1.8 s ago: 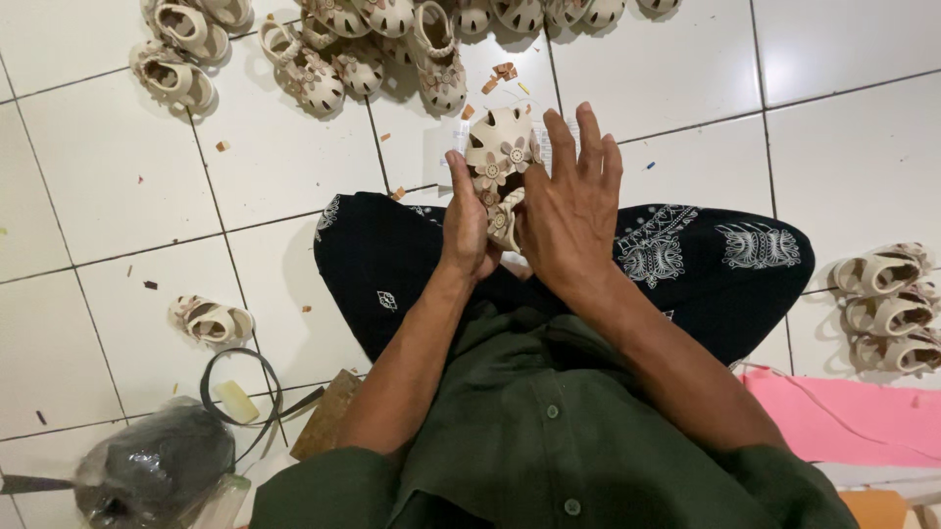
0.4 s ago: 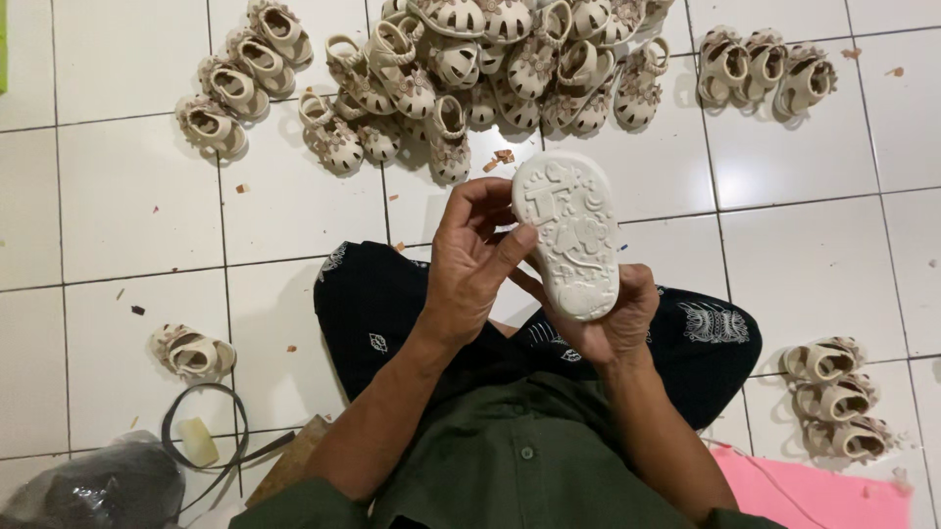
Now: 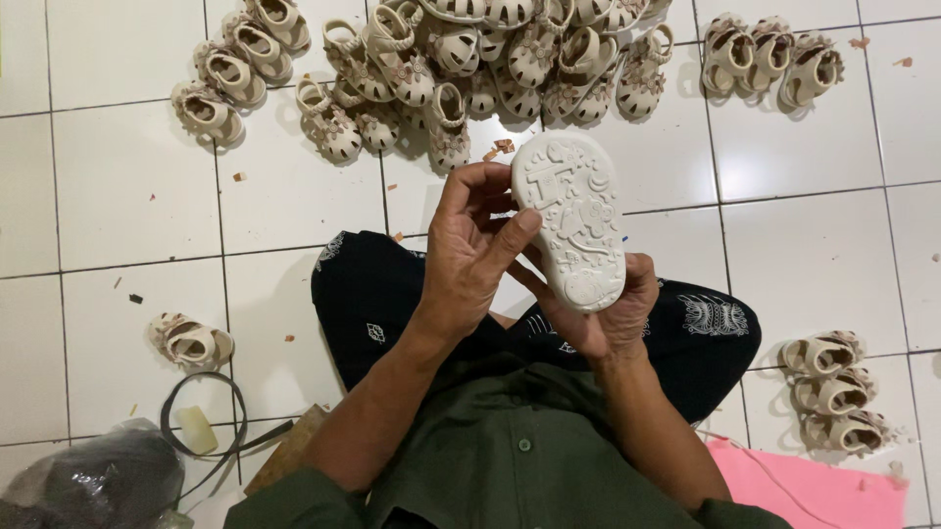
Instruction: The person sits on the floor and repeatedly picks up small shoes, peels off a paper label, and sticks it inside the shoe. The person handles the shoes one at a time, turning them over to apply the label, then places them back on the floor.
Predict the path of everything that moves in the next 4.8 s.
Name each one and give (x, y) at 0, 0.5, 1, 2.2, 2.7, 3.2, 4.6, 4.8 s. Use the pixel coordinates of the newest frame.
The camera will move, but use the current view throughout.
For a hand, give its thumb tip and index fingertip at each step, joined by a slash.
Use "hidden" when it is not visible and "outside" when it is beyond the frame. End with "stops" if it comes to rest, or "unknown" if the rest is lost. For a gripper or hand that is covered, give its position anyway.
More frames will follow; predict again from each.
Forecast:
cream toddler sandal with flowers: (569, 220) (412, 222) (236, 66) (228, 52) stops
cream toddler sandal with flowers: (328, 122) (328, 122) (328, 122) (409, 173) (493, 209) (494, 210) (362, 281) (362, 281)
white sheet of printed labels: (530, 211) (530, 211) (530, 211) (530, 211) (530, 211) (530, 211) (587, 222) (588, 242)
left hand: (533, 220)/(518, 177) (389, 199)/(407, 188) (218, 50)/(219, 62) (362, 171)/(387, 160) (463, 222)/(493, 203) (462, 233)/(486, 212) (482, 206)/(468, 207) (498, 223)/(516, 225)
right hand: (631, 261)/(552, 201) (475, 288)/(471, 241) (549, 262)/(552, 237) (519, 235)/(541, 173) (503, 294)/(529, 245) (500, 294)/(531, 240) (637, 233)/(636, 217) (660, 251)/(664, 240)

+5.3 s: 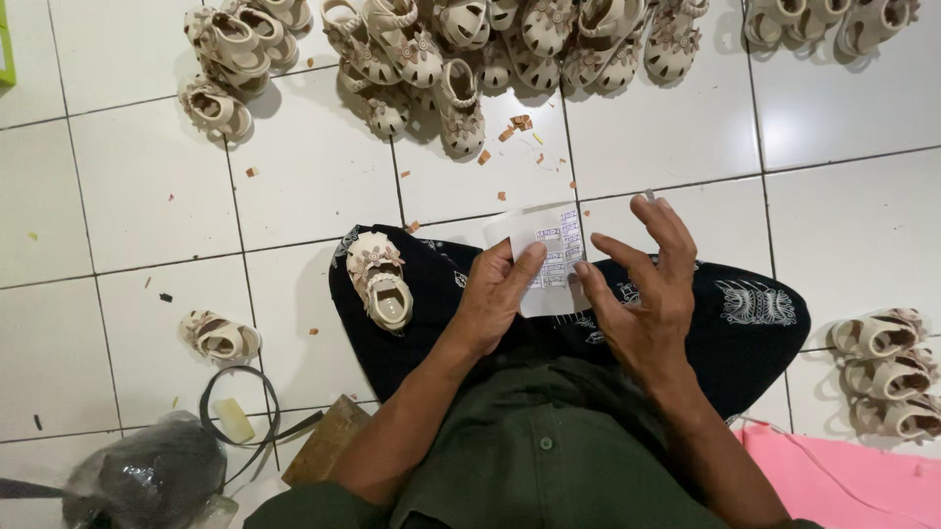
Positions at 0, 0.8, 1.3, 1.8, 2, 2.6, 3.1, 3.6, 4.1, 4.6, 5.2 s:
white sheet of printed labels: (540, 259) (560, 265) (563, 262) (567, 259) (577, 246) (586, 242) (584, 218) (658, 185) (603, 177) (569, 186) (569, 186)
small paper label: hidden hidden hidden hidden hidden hidden hidden (656, 224) (679, 201) (626, 218) (545, 225)
left hand: (537, 250)/(561, 250) (530, 248)/(559, 258) (545, 250)/(569, 267) (542, 238)/(571, 254) (552, 228)/(587, 236) (598, 286)/(595, 244) (589, 288)/(590, 252) (654, 249)/(662, 213) (587, 209)/(583, 181) (455, 261)/(442, 239) (350, 273)/(363, 272)
right hand: (580, 271)/(597, 242) (574, 281)/(592, 256) (593, 279)/(589, 260) (625, 265)/(628, 244) (623, 268)/(627, 247) (652, 265)/(648, 242) (599, 267)/(613, 245) (660, 234)/(675, 228) (697, 213)/(694, 203) (636, 238)/(637, 224) (401, 263)/(364, 227)

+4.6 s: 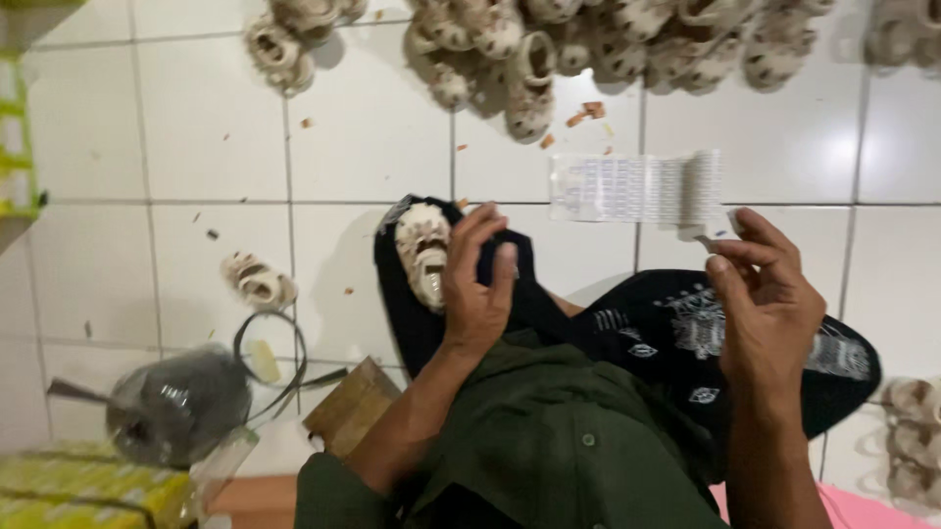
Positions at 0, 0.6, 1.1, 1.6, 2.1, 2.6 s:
cream toddler sandal with flowers: (425, 254) (422, 247) (507, 239) (545, 236) (561, 222) (556, 224)
small paper label: (703, 241) (615, 237) (534, 233) hidden hidden hidden
left hand: (506, 254)/(497, 230) (394, 246)/(407, 246) (451, 213)/(523, 216) (488, 213)/(554, 209) (503, 205)/(564, 197) (499, 209)/(559, 203)
right hand: (710, 265)/(715, 249) (448, 246)/(419, 206) (564, 264)/(553, 236) (563, 284)/(564, 247) (589, 262)/(582, 239) (587, 264)/(579, 237)

